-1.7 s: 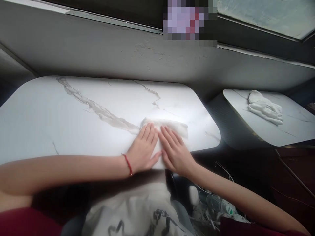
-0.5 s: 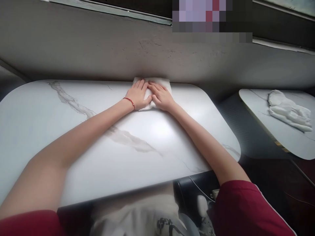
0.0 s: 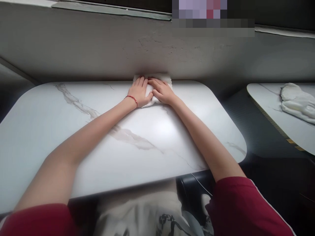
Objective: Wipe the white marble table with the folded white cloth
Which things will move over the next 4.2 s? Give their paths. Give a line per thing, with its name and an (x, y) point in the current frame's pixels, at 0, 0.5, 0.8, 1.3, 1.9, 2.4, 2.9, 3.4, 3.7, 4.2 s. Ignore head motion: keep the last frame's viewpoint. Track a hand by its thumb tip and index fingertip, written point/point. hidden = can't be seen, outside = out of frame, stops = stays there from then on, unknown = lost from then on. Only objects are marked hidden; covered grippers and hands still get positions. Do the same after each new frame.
folded white cloth: (153, 90) (155, 99) (156, 136) (148, 155) (123, 123) (102, 96) (99, 95) (93, 124) (85, 162) (58, 178)
left hand: (152, 92)/(147, 80) (151, 105)/(147, 88) (153, 141)/(147, 115) (146, 152)/(143, 128) (125, 121)/(121, 103) (101, 96)/(97, 84) (96, 96)/(92, 84) (94, 127)/(85, 112) (84, 172)/(76, 148) (44, 184)/(44, 158)
right hand: (152, 90)/(146, 82) (153, 103)/(148, 91) (156, 140)/(147, 125) (159, 157)/(151, 140) (127, 128)/(123, 111) (104, 100)/(102, 88) (104, 99)/(100, 87) (102, 129)/(95, 112) (98, 171)/(85, 146) (67, 188)/(40, 171)

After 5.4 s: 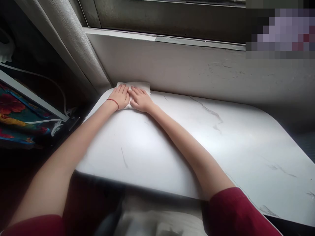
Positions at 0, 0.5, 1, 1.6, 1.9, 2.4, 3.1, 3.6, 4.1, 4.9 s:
folded white cloth: (132, 95) (133, 94) (134, 101) (145, 154) (153, 143) (152, 108) (159, 99) (158, 100) (163, 138) (178, 132)
left hand: (127, 94)/(127, 88) (129, 94)/(129, 87) (128, 101)/(128, 93) (138, 154)/(138, 136) (146, 142)/(145, 128) (149, 110)/(147, 100) (155, 99)/(154, 92) (154, 101)/(153, 93) (156, 140)/(155, 124) (174, 134)/(177, 116)
right hand: (131, 100)/(128, 91) (133, 99)/(129, 90) (132, 106)/(129, 96) (146, 167)/(139, 145) (151, 155)/(147, 135) (152, 115)/(148, 104) (158, 104)/(154, 94) (159, 106)/(155, 96) (162, 150)/(157, 130) (173, 143)/(175, 124)

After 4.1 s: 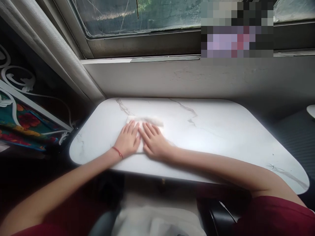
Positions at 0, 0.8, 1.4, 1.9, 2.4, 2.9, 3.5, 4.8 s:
folded white cloth: (144, 134) (158, 128) (167, 106) (167, 105) (167, 104) (178, 129) (197, 148) (196, 105)
left hand: (138, 136)/(138, 124) (154, 130)/(156, 116) (167, 108)/(164, 98) (167, 105)/(166, 97) (167, 105)/(164, 97) (179, 136)/(178, 120) (205, 153)/(202, 133) (200, 106)/(196, 98)
right hand: (143, 143)/(139, 128) (153, 138)/(154, 122) (168, 112)/(163, 104) (169, 109)/(164, 102) (168, 108)/(165, 101) (180, 139)/(176, 124) (203, 157)/(194, 135) (200, 109)/(193, 101)

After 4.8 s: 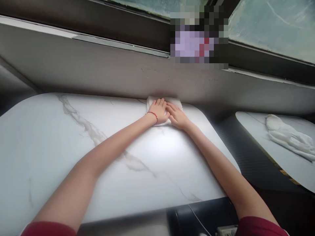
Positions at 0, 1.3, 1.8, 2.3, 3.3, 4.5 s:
folded white cloth: (164, 111) (210, 162) (200, 128) (198, 114) (207, 169) (168, 110)
left hand: (168, 112)/(164, 103) (216, 169)/(212, 147) (206, 130)/(201, 118) (202, 115)/(198, 107) (214, 178)/(209, 154) (171, 110)/(168, 102)
right hand: (168, 115)/(161, 106) (214, 172)/(206, 152) (206, 134)/(198, 121) (202, 118)/(194, 109) (212, 182)/(205, 160) (172, 113)/(166, 105)

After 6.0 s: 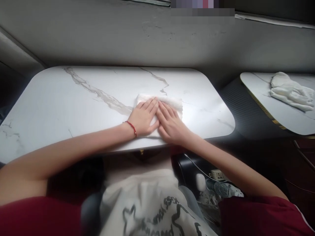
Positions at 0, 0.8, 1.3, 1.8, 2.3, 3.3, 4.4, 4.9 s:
folded white cloth: (158, 116) (133, 74) (133, 75) (135, 83) (123, 122) (70, 88) (41, 119) (79, 134)
left hand: (159, 119)/(158, 102) (135, 74)/(135, 68) (133, 74)/(133, 66) (135, 85)/(133, 75) (123, 124)/(121, 107) (70, 90)/(69, 77) (40, 119)/(39, 102) (80, 138)/(75, 115)
right hand: (157, 124)/(151, 106) (133, 76)/(128, 70) (132, 76)/(127, 70) (136, 88)/(132, 78) (124, 131)/(117, 113) (69, 94)/(64, 83) (42, 123)/(33, 108) (79, 144)/(69, 125)

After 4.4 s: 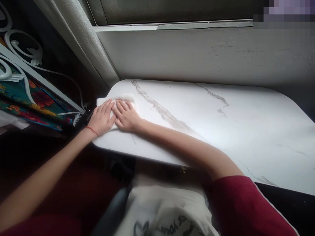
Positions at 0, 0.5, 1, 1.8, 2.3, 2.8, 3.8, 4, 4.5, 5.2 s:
folded white cloth: (115, 114) (139, 133) (159, 99) (171, 85) (172, 85) (192, 127) (222, 100) (222, 92) (224, 89) (229, 102)
left hand: (115, 114)/(116, 102) (139, 136)/(140, 118) (158, 102)/(157, 91) (173, 85)/(173, 77) (173, 88)/(171, 79) (190, 130)/(190, 113) (225, 105)/(224, 91) (226, 95)/(227, 84) (233, 93)/(233, 80) (233, 106)/(229, 93)
right hand: (116, 118)/(113, 105) (138, 141)/(134, 124) (157, 107)/(154, 95) (172, 88)/(167, 80) (173, 92)/(170, 82) (194, 139)/(189, 118) (223, 108)/(219, 93) (225, 98)/(219, 86) (226, 92)/(219, 83) (233, 110)/(227, 96)

